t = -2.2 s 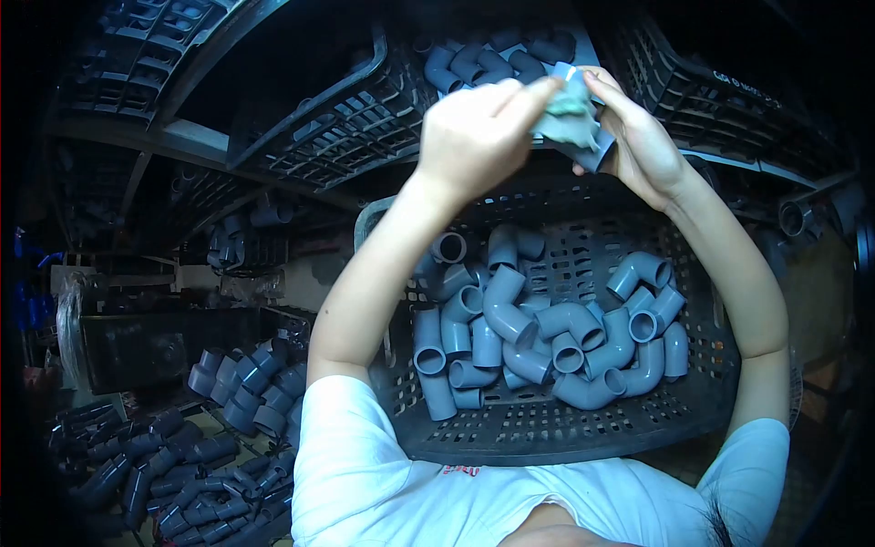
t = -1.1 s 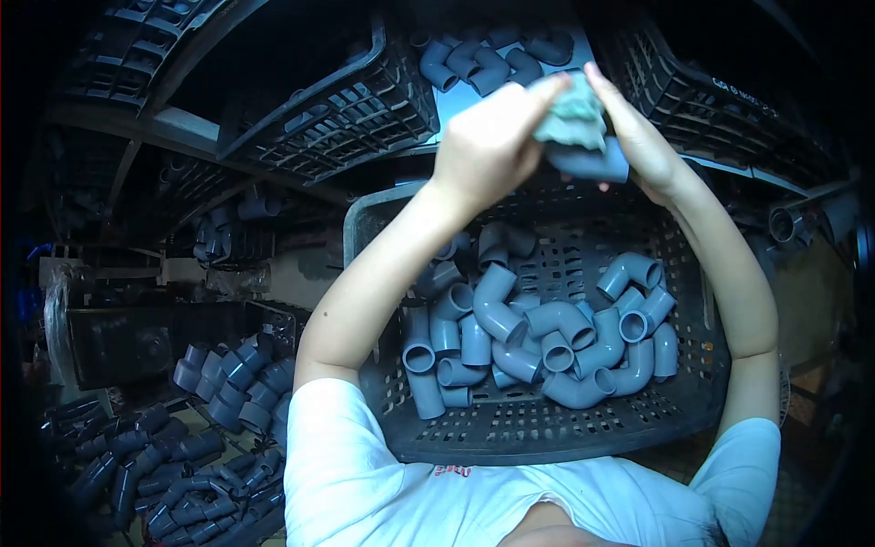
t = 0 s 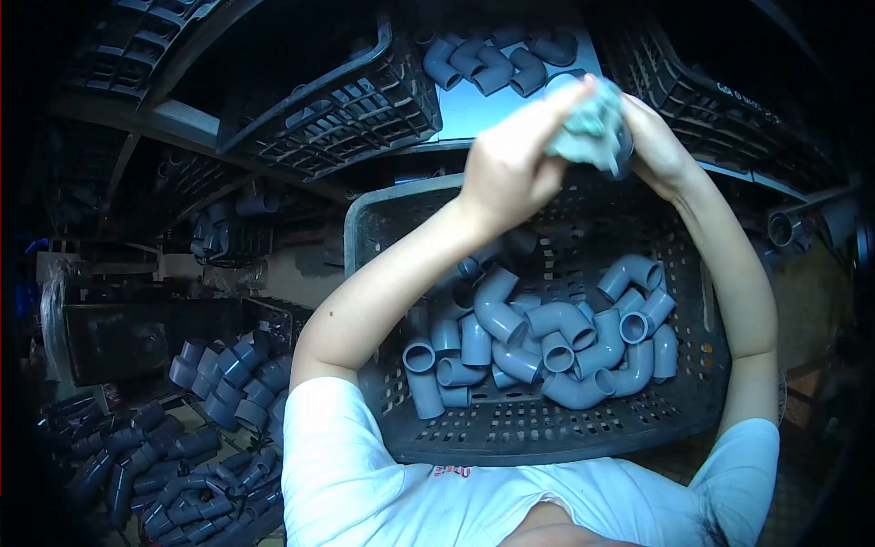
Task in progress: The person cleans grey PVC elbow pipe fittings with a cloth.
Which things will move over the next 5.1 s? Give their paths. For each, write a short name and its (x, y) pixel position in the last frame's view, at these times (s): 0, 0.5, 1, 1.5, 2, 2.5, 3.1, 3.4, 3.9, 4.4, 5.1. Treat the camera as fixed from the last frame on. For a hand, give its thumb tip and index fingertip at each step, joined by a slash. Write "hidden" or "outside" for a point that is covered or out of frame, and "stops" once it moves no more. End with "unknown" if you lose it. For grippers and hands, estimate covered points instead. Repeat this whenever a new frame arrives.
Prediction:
green cleaning cloth: (589, 127) (577, 117) (624, 189) (587, 121) (614, 177) (607, 148) (606, 152) (601, 151) (615, 161) (609, 150) (602, 132)
grey PVC elbow fitting: (619, 144) (607, 153) (594, 105) (618, 118) (584, 103) (587, 84) (578, 96) (586, 84) (602, 86) (594, 81) (573, 86)
left hand: (555, 138)/(588, 82) (548, 135)/(580, 75) (581, 182)/(645, 162) (539, 118)/(593, 79) (577, 174)/(636, 154) (555, 137)/(609, 107) (557, 152)/(619, 125) (548, 148)/(617, 118) (562, 156)/(631, 129) (558, 140)/(624, 120) (554, 143)/(601, 95)
right hand: (603, 77)/(568, 95) (600, 77)/(563, 87) (616, 68)/(594, 82) (617, 67)/(583, 83) (601, 66)/(559, 97) (616, 63)/(572, 83) (609, 77)/(570, 93) (627, 66)/(589, 79) (627, 64)/(589, 82) (618, 72)/(584, 82) (619, 74)/(581, 69)

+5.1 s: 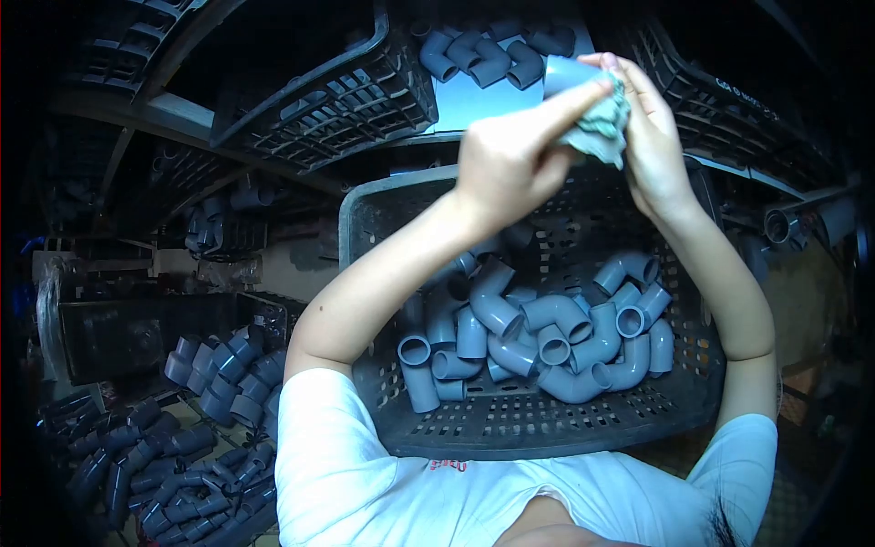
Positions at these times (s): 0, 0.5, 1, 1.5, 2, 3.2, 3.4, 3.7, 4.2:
green cleaning cloth: (600, 123) (604, 162) (599, 153) (588, 126) (586, 114) (566, 200) (514, 205) (526, 226) (592, 103)
grey PVC elbow fitting: (571, 78) (577, 108) (586, 105) (619, 160) (622, 140) (495, 39) stops
grey PVC elbow fitting: (625, 267) (625, 267) (625, 267) (625, 267) (625, 267) (625, 267) (625, 267) (599, 279) (596, 199)
left hand: (552, 134)/(599, 87) (544, 157)/(608, 135) (533, 142)/(597, 110) (539, 132)/(583, 89) (563, 132)/(587, 71) (519, 187)/(531, 178) (472, 190)/(482, 182) (485, 211)/(500, 199) (553, 118)/(582, 81)
right hand: (617, 66)/(580, 61) (601, 75)/(565, 92) (603, 67)/(555, 99) (611, 72)/(560, 91) (626, 73)/(582, 83) (500, 41)/(501, 34) (619, 245)/(624, 229) (623, 275)/(613, 254) (584, 208)/(570, 173)

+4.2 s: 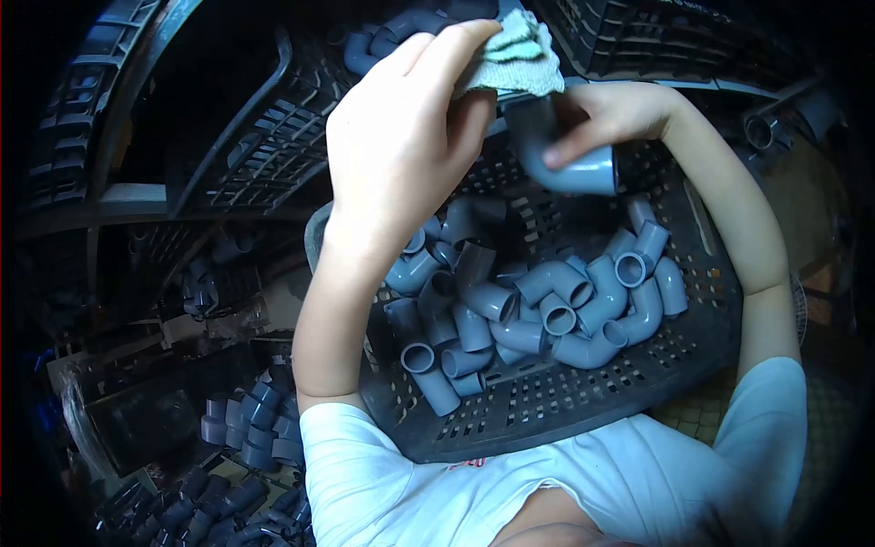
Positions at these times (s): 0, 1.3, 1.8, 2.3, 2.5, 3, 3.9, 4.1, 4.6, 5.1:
green cleaning cloth: (514, 57) (466, 35) (481, 62) (454, 54) (483, 65) (465, 50) (453, 47) (482, 60) (454, 43) (472, 53)
grey PVC elbow fitting: (558, 157) (496, 73) (493, 56) (479, 89) (492, 41) (491, 82) (489, 58) (493, 32) (481, 77) (485, 36)
left hand: (477, 87)/(493, 36) (435, 58)/(451, 10) (446, 83)/(470, 33) (426, 73)/(436, 17) (451, 87)/(476, 35) (436, 77)/(462, 20) (432, 71)/(446, 15) (445, 77)/(472, 23) (428, 65)/(437, 12) (432, 76)/(456, 18)
right hand: (546, 171)/(525, 136) (490, 4)/(455, 54) outside/(454, 48) (466, 17)/(439, 68) outside/(460, 34) (472, 9)/(445, 59) outside/(453, 33) outside/(465, 20) (468, 5)/(443, 53) outside/(460, 24)

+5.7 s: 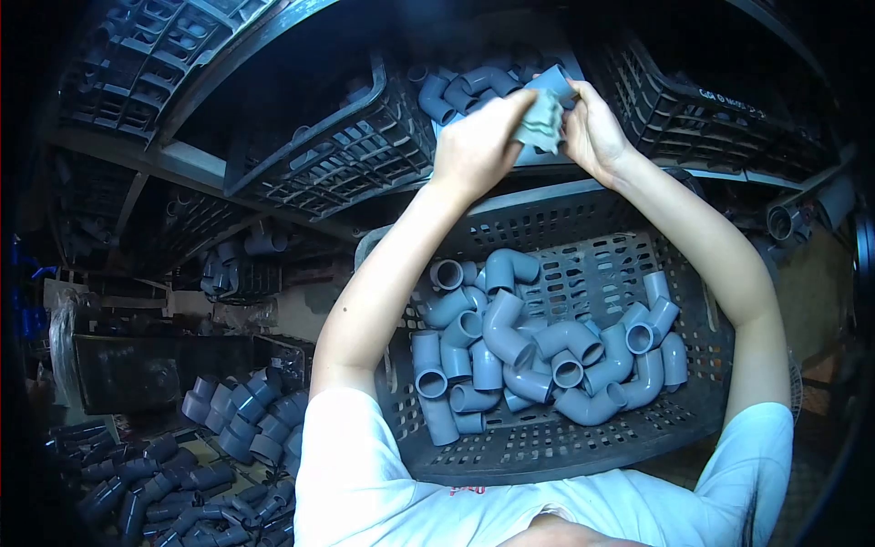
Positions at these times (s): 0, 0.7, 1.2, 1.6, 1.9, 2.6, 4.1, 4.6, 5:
green cleaning cloth: (541, 122) (553, 139) (533, 113) (533, 120) (532, 124) (532, 101) (552, 136) (553, 139) (540, 133)
grey PVC elbow fitting: (550, 90) (543, 97) (553, 152) (554, 149) (555, 147) (553, 132) (549, 101) (538, 103) (543, 124)
left hand: (524, 136)/(543, 103) (528, 147)/(547, 123) (512, 125)/(531, 102) (518, 127)/(533, 109) (522, 120)/(532, 105) (524, 105)/(526, 86) (537, 149)/(536, 124) (545, 146)/(528, 121) (529, 144)/(512, 116)
right hand: (570, 74)/(537, 88) (560, 80)/(523, 94) (554, 78)/(518, 119) (551, 74)/(526, 112) (550, 78)/(524, 112) (575, 77)/(538, 101) (567, 86)/(549, 99) (556, 86)/(538, 103) (542, 35)/(567, 3)

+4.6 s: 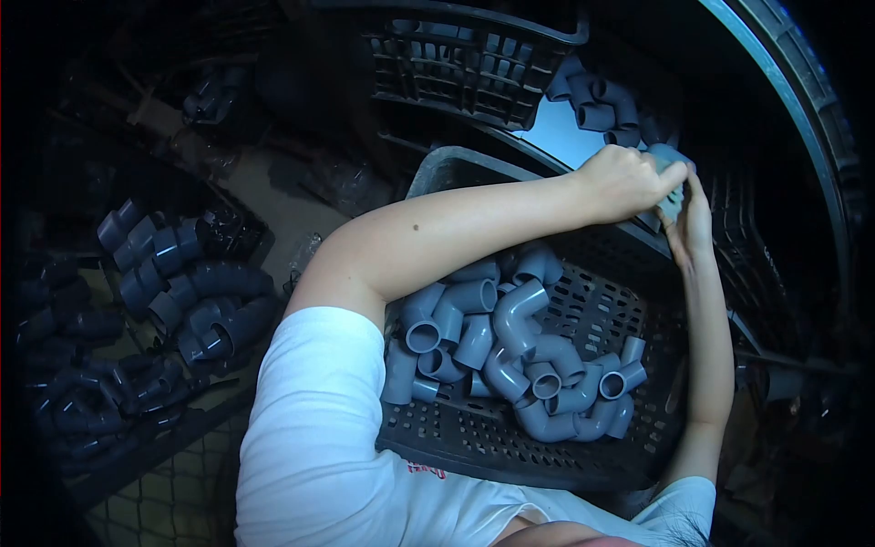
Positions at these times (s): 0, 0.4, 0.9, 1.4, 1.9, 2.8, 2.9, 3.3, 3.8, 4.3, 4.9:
green cleaning cloth: (671, 200) (663, 187) (667, 187) (685, 212) (681, 223) (674, 234) (676, 230) (675, 221) (683, 221) stops
grey PVC elbow fitting: (666, 160) (671, 183) (661, 165) (674, 174) (675, 178) (680, 185) (681, 188) (680, 178) stops
left hand: (657, 197)/(666, 172) (646, 185)/(656, 157) (647, 185)/(660, 159) (661, 219)/(684, 191) (662, 225)/(683, 205) (659, 232)/(688, 220) (659, 230)/(688, 218) (658, 216)/(695, 197) (662, 215)/(692, 191) (662, 217)/(691, 198) (657, 217)/(689, 200)
right hand: (692, 163)/(664, 159) (768, 167)/(767, 144) (684, 170)/(672, 169) (695, 169)/(675, 172) (697, 173)/(670, 169) (699, 182)/(678, 173) (700, 180)/(676, 173) (700, 166)/(669, 165) (697, 170)/(666, 169) (699, 171)/(667, 167) (701, 174)/(661, 163)

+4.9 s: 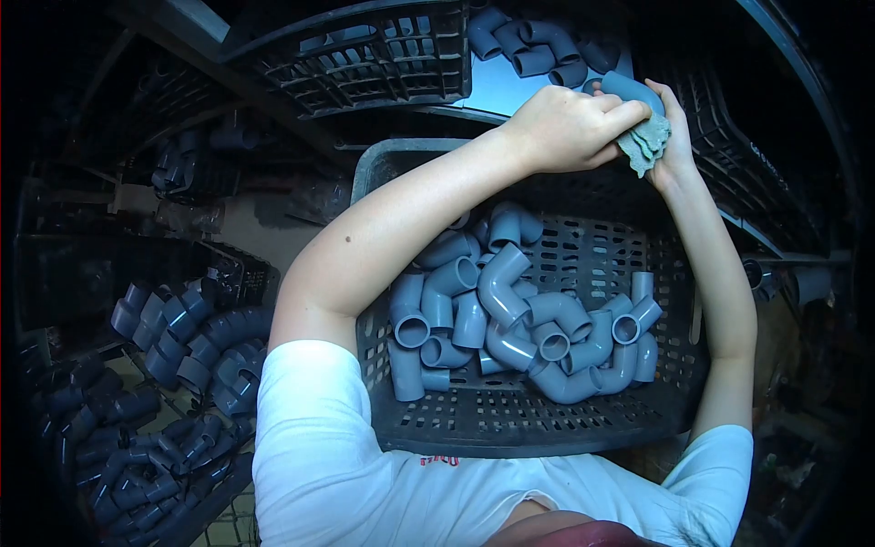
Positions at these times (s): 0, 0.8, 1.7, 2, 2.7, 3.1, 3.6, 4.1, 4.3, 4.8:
green cleaning cloth: (645, 141) (644, 142) (637, 138) (647, 130) (643, 129) (645, 113) (642, 105) (644, 115) (651, 119) (653, 129)
grey PVC elbow fitting: (634, 92) (633, 92) (631, 93) (629, 91) hidden hidden (635, 142) hidden hidden hidden
left hand: (615, 142)/(643, 113) (615, 142)/(642, 112) (615, 126)/(635, 97) (620, 133)/(638, 104) (625, 132)/(645, 113) (628, 131)/(643, 104) (627, 125)/(649, 95) (608, 122)/(648, 105) (606, 136)/(660, 108) (622, 140)/(671, 105)
right hand: (652, 82)/(606, 84) (652, 84)/(607, 84) (659, 79)/(613, 81) (658, 85)/(614, 85) (656, 88)/(621, 82) (659, 93)/(632, 84) (643, 93)/(617, 88) (650, 95)/(614, 90) (657, 88)/(619, 84) (656, 91)/(612, 81)

